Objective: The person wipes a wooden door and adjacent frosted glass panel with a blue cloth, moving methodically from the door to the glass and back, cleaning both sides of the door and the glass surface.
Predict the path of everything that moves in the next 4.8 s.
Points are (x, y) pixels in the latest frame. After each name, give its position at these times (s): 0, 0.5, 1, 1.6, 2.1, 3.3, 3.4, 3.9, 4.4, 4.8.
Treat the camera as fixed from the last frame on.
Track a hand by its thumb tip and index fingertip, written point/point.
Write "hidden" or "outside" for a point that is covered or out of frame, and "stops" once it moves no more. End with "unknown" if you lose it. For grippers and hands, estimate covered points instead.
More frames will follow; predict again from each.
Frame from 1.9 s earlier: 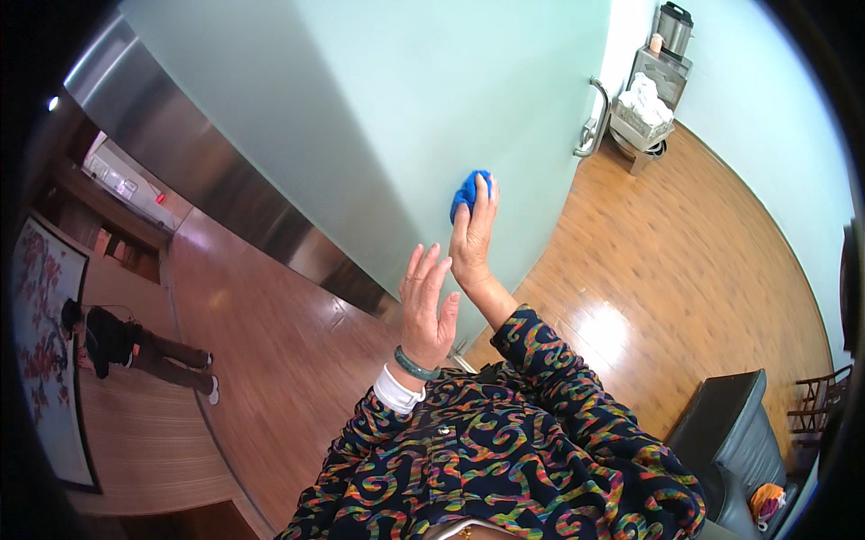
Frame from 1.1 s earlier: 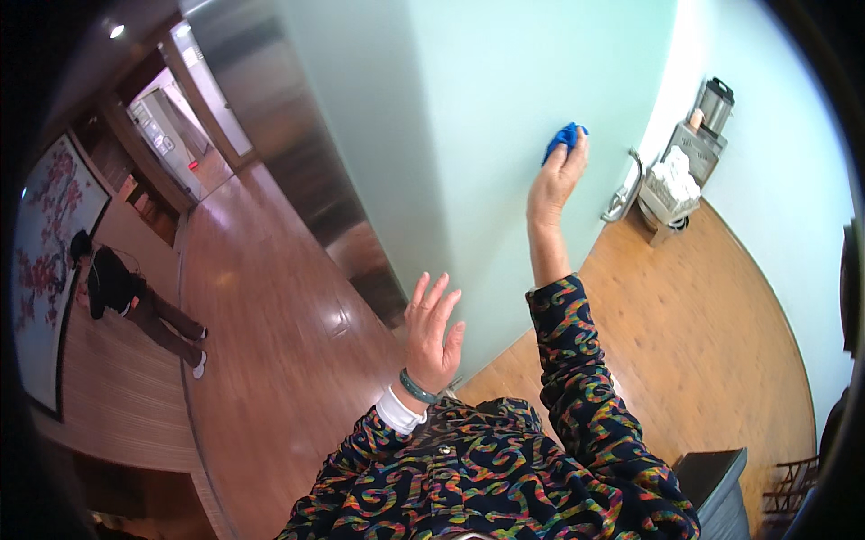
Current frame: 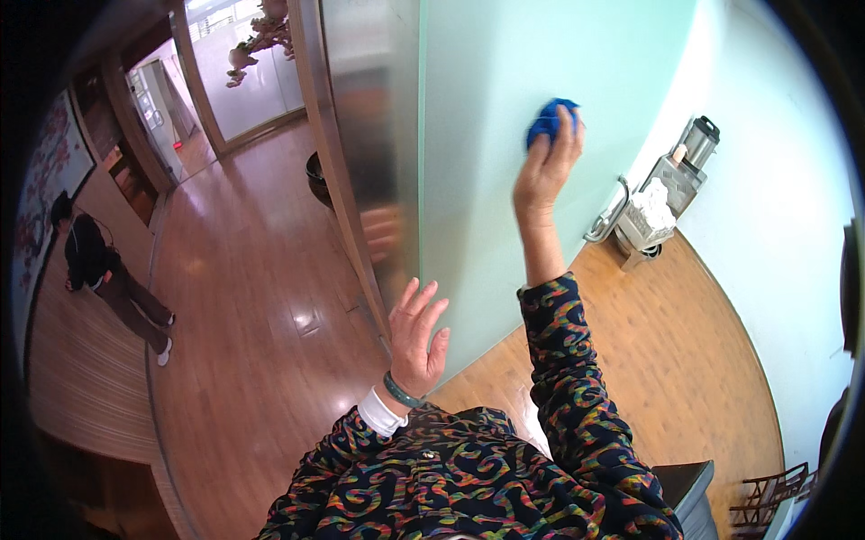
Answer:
blue cloth: (551, 123) (494, 138) (502, 177) (404, 167) (477, 213) (513, 228) (547, 219) (542, 244) (532, 257) (521, 240)
left hand: (445, 328)/(444, 301) (449, 333)/(450, 306) (443, 329)/(444, 303) (405, 340)/(398, 312) (433, 332)/(432, 306) (470, 306)/(473, 278) (481, 305)/(484, 278) (518, 303)/(521, 282) (509, 316)/(515, 297) (503, 307)/(510, 290)
right hand: (537, 143)/(552, 117) (483, 161)/(490, 130) (495, 192)/(507, 163) (393, 200)/(360, 185) (473, 225)/(485, 196) (504, 242)/(522, 224) (536, 225)/(551, 214) (532, 251)/(547, 242) (522, 265)/(537, 252) (515, 244)/(531, 228)

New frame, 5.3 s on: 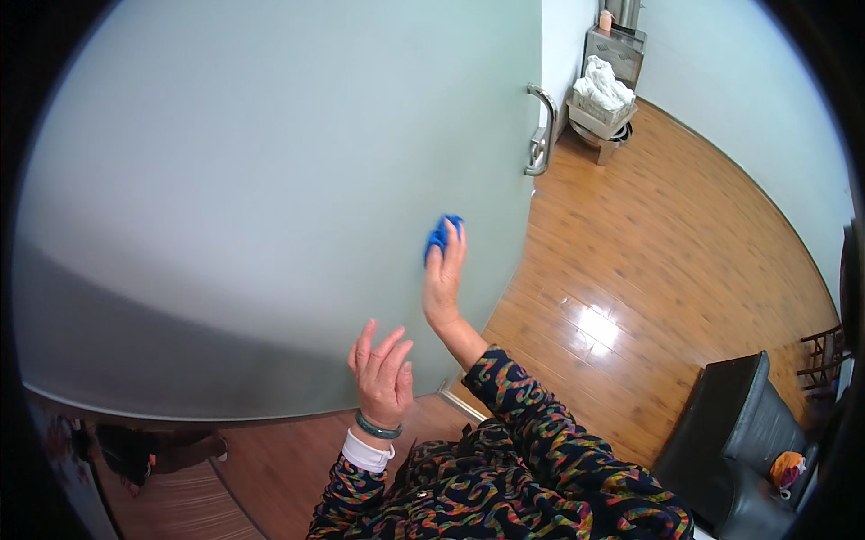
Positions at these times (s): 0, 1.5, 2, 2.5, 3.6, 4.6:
blue cloth: (443, 236) (368, 226) (289, 370) (258, 408) (333, 363) (368, 340)
left hand: (403, 363)/(406, 343) (393, 413)/(386, 399) (330, 456)/(305, 446) (253, 417)/(236, 394) (353, 371)/(331, 358) (386, 356)/(364, 339)
right hand: (440, 243)/(453, 220) (369, 245)/(365, 209) (306, 381)/(273, 394) (308, 426)/(268, 394) (341, 403)/(310, 389) (352, 346)/(335, 321)

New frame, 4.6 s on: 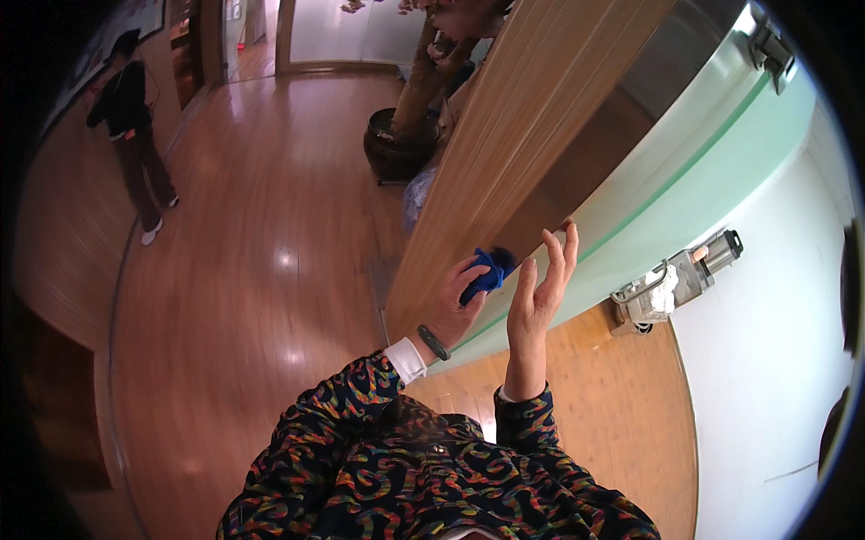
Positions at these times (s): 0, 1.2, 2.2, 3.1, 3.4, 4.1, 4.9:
blue cloth: (485, 273) (510, 240) (568, 296) (509, 154) (488, 212) (496, 202) (517, 266)
left hand: (483, 295)/(485, 269) (511, 273)/(532, 254) (572, 337)/(595, 321) (512, 178)/(514, 146) (493, 226)/(492, 196) (503, 223)/(505, 191) (524, 297)/(533, 269)
right hand: (528, 258)/(543, 232) (487, 359)/(493, 343) (545, 361)/(555, 350) (521, 351)/(519, 342) (518, 352)/(515, 343) (504, 347)/(501, 338) (527, 346)/(521, 334)

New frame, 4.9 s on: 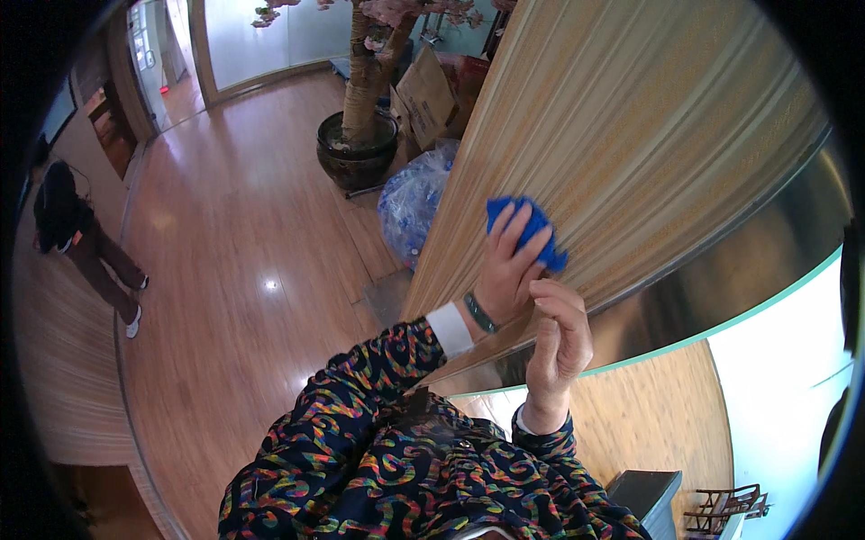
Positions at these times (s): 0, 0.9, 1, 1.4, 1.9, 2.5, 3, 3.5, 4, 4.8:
blue cloth: (526, 232) (497, 316) (498, 276) (452, 260) (428, 238) (454, 291) (456, 264) (488, 284) (541, 319) (711, 230)
left hand: (538, 263)/(543, 233) (507, 344)/(516, 326) (510, 306)/(514, 281) (464, 269)/(456, 243) (428, 239)/(420, 221) (464, 294)/(456, 271) (467, 268)/(455, 244) (498, 343)/(508, 338) (518, 319)/(536, 297) (607, 337)/(619, 284)
right hand: (543, 314)/(536, 302) (560, 335)/(554, 322) (553, 332)/(542, 318) (485, 316)/(475, 302) (461, 325)/(455, 311) (466, 330)/(460, 316) (455, 336)/(448, 320) (459, 339)/(454, 321) (539, 364)/(557, 343) (713, 244)/(737, 226)

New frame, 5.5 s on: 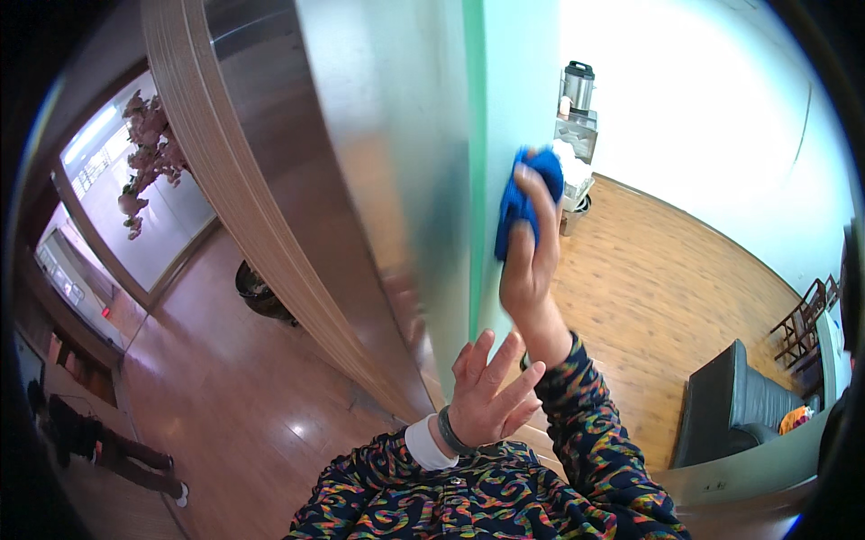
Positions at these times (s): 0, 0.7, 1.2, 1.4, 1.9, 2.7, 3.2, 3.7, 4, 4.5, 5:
blue cloth: (527, 197) (493, 125) (434, 203) (421, 207) (403, 190) (445, 149) (310, 173) (334, 305) (363, 375) (360, 315) (461, 222)
left hand: (535, 406)/(534, 366) (504, 390)/(496, 352) (481, 362)/(465, 325) (474, 375)/(460, 339) (450, 396)/(429, 365) (405, 413)/(381, 389) (402, 438)/(367, 416) (398, 451)/(367, 435) (393, 451)/(359, 431) (403, 436)/(378, 415) (401, 429)/(378, 406)
right hand: (511, 225)/(513, 178) (488, 128)/(498, 104) (429, 219)/(437, 187) (415, 224)/(422, 190) (397, 212)/(400, 176) (434, 159)/(445, 135) (294, 227)/(283, 176) (327, 352)/(304, 336) (347, 409)/(338, 410) (349, 351)/(332, 332) (447, 235)/(458, 208)

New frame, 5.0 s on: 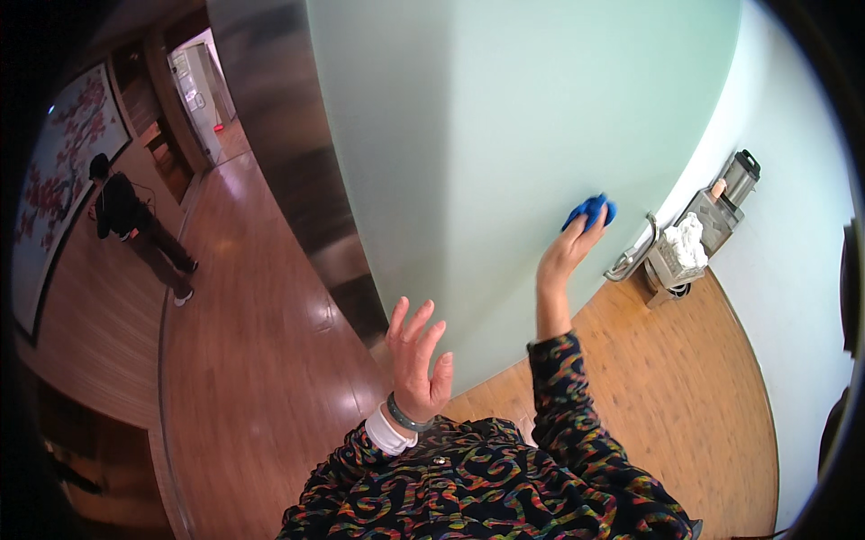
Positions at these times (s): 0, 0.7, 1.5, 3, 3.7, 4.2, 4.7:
blue cloth: (589, 213) (507, 226) (459, 276) (498, 208) (573, 114) (498, 216) (547, 229)
left hand: (447, 354)/(441, 323) (456, 353)/(451, 321) (449, 360)/(441, 326) (461, 334)/(460, 305) (462, 339)/(462, 311) unknown
right hand: (573, 218)/(593, 201) (480, 254)/(485, 224) (438, 297)/(435, 288) (487, 229)/(494, 199) (556, 136)/(568, 112) (489, 232)/(494, 204) (539, 228)/(554, 216)

